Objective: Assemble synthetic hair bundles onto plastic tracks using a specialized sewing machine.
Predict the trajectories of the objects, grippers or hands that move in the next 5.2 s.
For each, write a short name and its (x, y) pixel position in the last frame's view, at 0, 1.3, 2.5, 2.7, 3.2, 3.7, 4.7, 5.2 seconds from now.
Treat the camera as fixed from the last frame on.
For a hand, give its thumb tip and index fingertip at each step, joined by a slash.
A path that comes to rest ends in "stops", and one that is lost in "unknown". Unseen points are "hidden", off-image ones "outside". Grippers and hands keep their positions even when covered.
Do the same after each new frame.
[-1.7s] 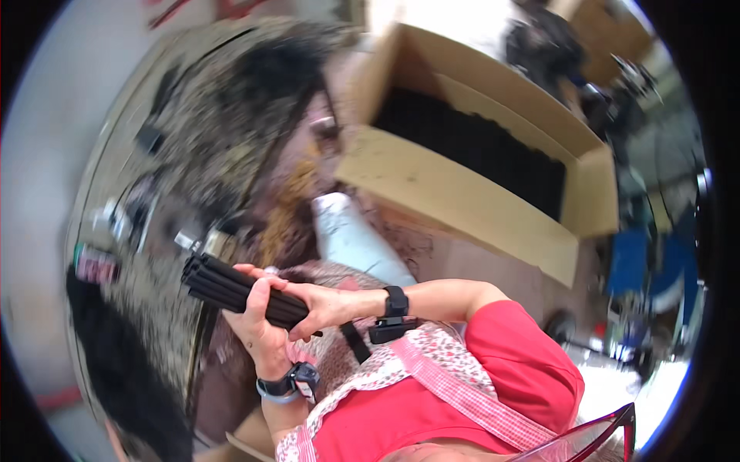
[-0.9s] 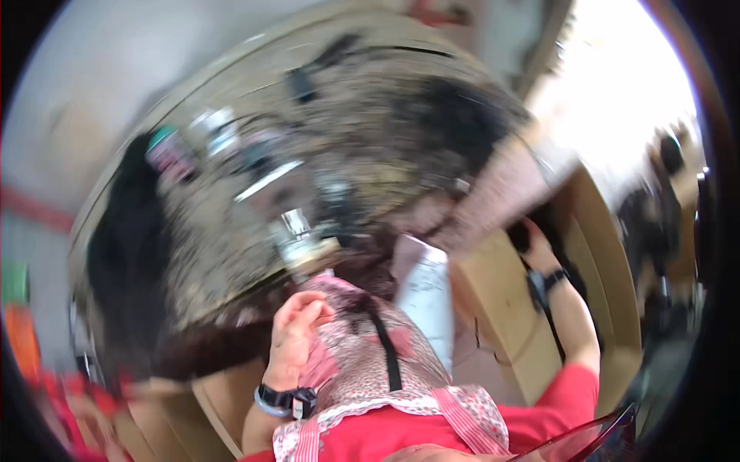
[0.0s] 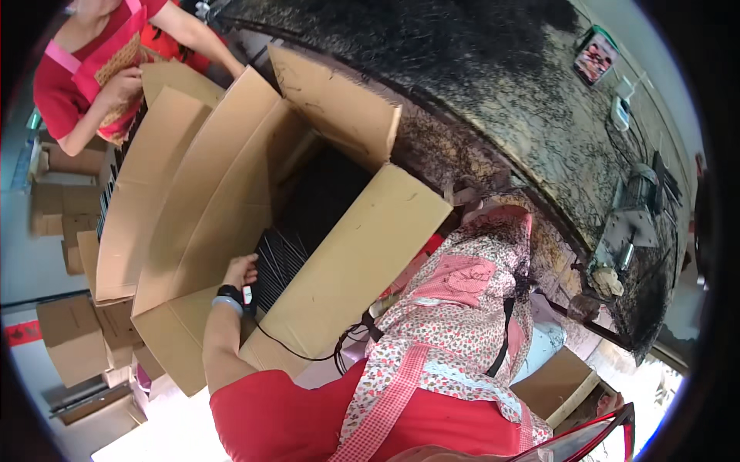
bundle of black plastic tubes: hidden hidden (633, 317) (603, 376) (570, 357) (584, 315) (582, 314) (589, 306)
left hand: (255, 254)/(253, 261) (288, 244)/(279, 242) (618, 360)/(619, 337) (594, 391)/(596, 378) (587, 363)/(581, 355) (602, 322)/(600, 314) (595, 321)/(592, 310) (605, 311)/(604, 302)
right hand: (615, 394)/(618, 392) (612, 377)/(615, 371) (645, 327)/(658, 298) (638, 353)/(640, 317) (599, 315)/(597, 307) (576, 330)/(582, 314) (600, 326)/(595, 315) (580, 332)/(580, 320)

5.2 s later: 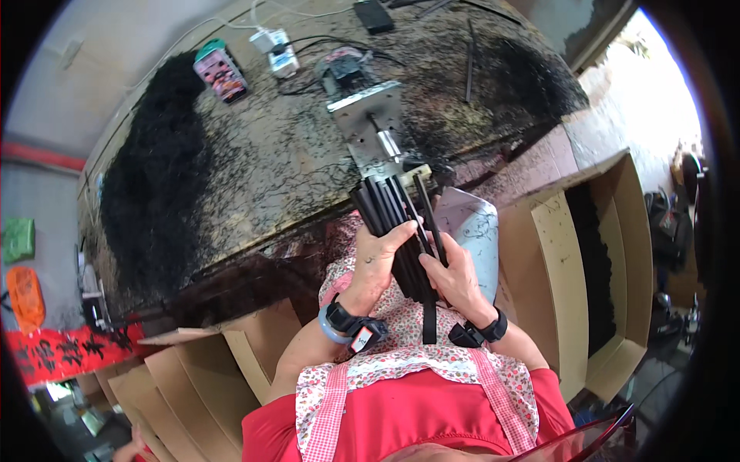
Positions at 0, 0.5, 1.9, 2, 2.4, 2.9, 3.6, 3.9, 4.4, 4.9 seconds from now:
bundle of black plastic tubes: (399, 237) (390, 264) (401, 260) (400, 264) (398, 236) (401, 233) (421, 229) (422, 223) (420, 240) (408, 232)
left hand: (414, 224)/(410, 213) (405, 258)/(401, 242) (416, 255)/(418, 247) (410, 255)/(412, 248) (404, 222)/(404, 215) (405, 218)/(408, 215) (421, 209)/(424, 213) (414, 230)/(418, 231) (406, 231)/(409, 230) (394, 225)/(397, 221)
right hand: (425, 257)/(422, 243) (424, 246)/(417, 232) (420, 238)/(418, 225) (425, 242)/(422, 226) (422, 241)/(420, 231) (424, 240)/(420, 221) (430, 265)/(427, 242) (424, 231)/(420, 213) (431, 252)/(430, 226) (421, 263)/(423, 240)

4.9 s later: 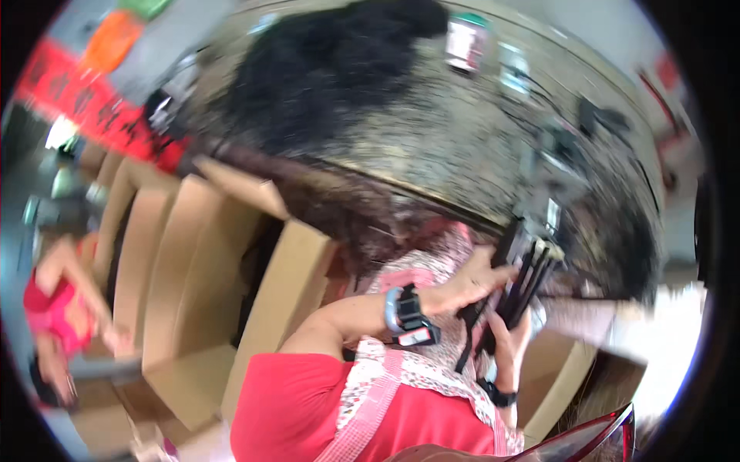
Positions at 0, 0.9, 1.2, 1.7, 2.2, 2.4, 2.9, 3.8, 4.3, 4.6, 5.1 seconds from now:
bundle of black plastic tubes: (513, 283) (522, 296) (524, 285) (528, 289) (521, 309) (521, 310) (516, 300) (534, 310) (523, 316) (536, 307) (530, 327)
left hand: (516, 270)/(515, 268) (523, 290)/(520, 292) (528, 271)/(523, 277) (536, 270)/(527, 276) (526, 289)/(518, 293) (527, 285)/(518, 292) (534, 270)/(526, 282) (534, 276)/(526, 288) (538, 275)/(529, 293) (539, 264)/(532, 278) (531, 276)/(530, 294)
right hand: (498, 312)/(512, 297) (509, 314)/(514, 307) (512, 301)/(515, 294) (514, 309)/(517, 294) (498, 331)/(507, 314) (502, 331)/(511, 314) (496, 321)/(508, 299) (511, 331)/(523, 305) (491, 333)/(514, 308) (513, 331)/(521, 306) (502, 345)/(514, 323)

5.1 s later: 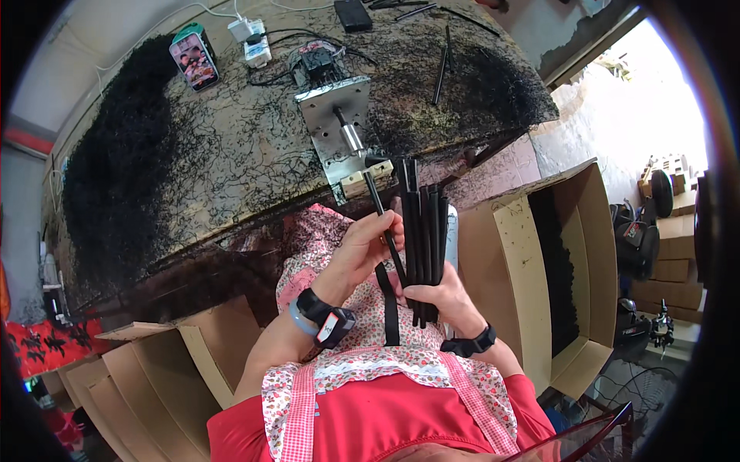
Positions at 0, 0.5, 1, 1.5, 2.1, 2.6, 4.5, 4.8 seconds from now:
bundle of black plastic tubes: (423, 247) (418, 262) (408, 276) (356, 238) (351, 269) (338, 246) (365, 228) (363, 255)
left hand: (384, 204)/(399, 218) (363, 197)/(371, 201) (420, 304)/(423, 284) (370, 215)/(370, 205) (366, 259)/(365, 240) (359, 239)/(353, 223) (378, 217)/(375, 212) (372, 246)/(370, 238)
right hand: (404, 287)/(404, 256) (444, 281)/(440, 251) (440, 251)/(409, 210) (388, 239)/(373, 228) (378, 217)/(364, 211) (378, 219)/(363, 214) (387, 251)/(385, 237) (383, 240)/(383, 226)

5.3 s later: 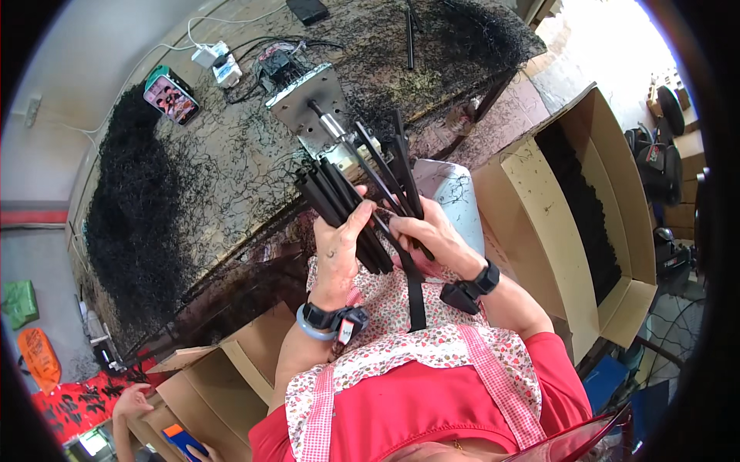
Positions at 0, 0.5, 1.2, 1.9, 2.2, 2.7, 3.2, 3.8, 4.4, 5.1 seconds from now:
bundle of black plastic tubes: (364, 214) (370, 213) (385, 223) (393, 211) (384, 194) (394, 193) (395, 195) (395, 197) (391, 208) (392, 204)
left hand: (366, 200)/(361, 192) (364, 209)/(363, 203) (384, 230)/(381, 218) (385, 196)/(384, 188) (375, 183)/(375, 184) (366, 181)/(366, 185) (373, 179)/(381, 185) (378, 187)/(381, 194) (370, 175)/(379, 181) (368, 170)/(380, 181)
right hand: (392, 223)/(388, 214) (389, 223)/(383, 207) (400, 237)/(394, 222) (403, 239)/(396, 214) (396, 229)/(389, 211) (400, 230)/(393, 209) (399, 233)/(390, 214) (402, 239)/(389, 221) (400, 260)/(389, 230) (393, 244)/(386, 210)

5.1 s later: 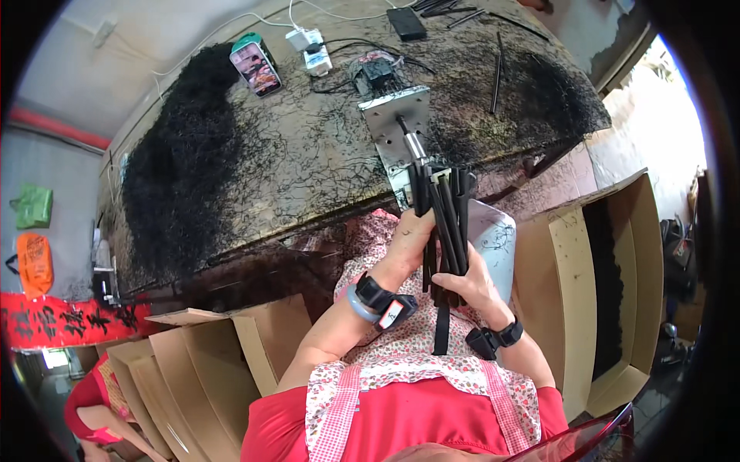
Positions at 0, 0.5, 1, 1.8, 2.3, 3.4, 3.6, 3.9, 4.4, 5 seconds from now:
bundle of black plastic tubes: (447, 233) (468, 247) (448, 238) (467, 243) (451, 238) (497, 266) (502, 267) (521, 275) (526, 277) (501, 306)
left hand: (435, 196)/(442, 209) (447, 218)/(449, 232) (435, 200)/(446, 215) (441, 207)/(449, 224) (426, 197)/(441, 210) outside unknown
right hand: (438, 271)/(441, 237) (449, 285)/(449, 265) (444, 279)/(452, 245) (448, 283)/(455, 244) (443, 281)/(451, 246) (476, 315)/(480, 293) (482, 315)/(486, 292) (496, 322)/(498, 296) (501, 326)/(503, 298) (492, 330)/(485, 309)

